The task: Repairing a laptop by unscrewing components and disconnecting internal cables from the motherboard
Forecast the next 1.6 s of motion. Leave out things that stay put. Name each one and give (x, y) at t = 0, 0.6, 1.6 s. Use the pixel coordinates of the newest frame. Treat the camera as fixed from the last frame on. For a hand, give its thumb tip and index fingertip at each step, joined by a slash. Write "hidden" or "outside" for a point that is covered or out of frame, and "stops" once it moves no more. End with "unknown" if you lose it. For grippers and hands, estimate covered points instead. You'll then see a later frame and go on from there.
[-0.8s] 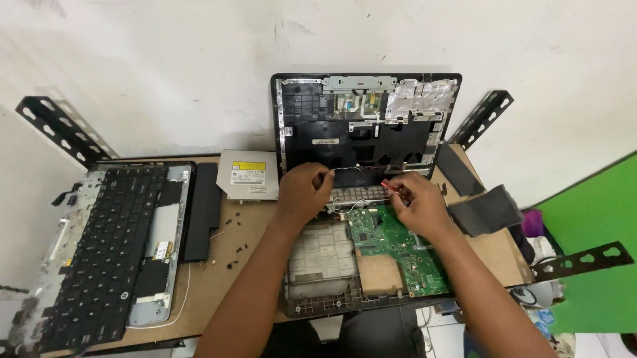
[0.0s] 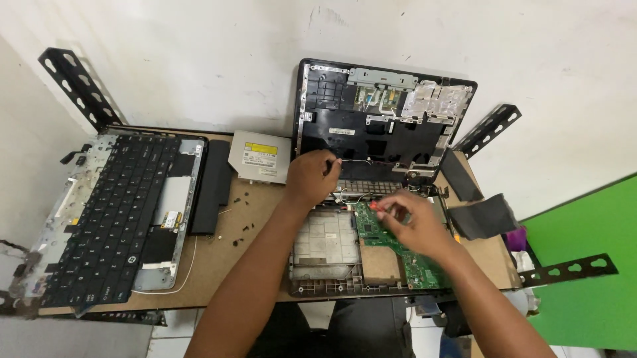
red-handled screwdriver: (384, 211) (331, 233) (336, 234)
right hand: (382, 218)/(379, 211) (344, 239)/(336, 230) (483, 229)/(505, 217)

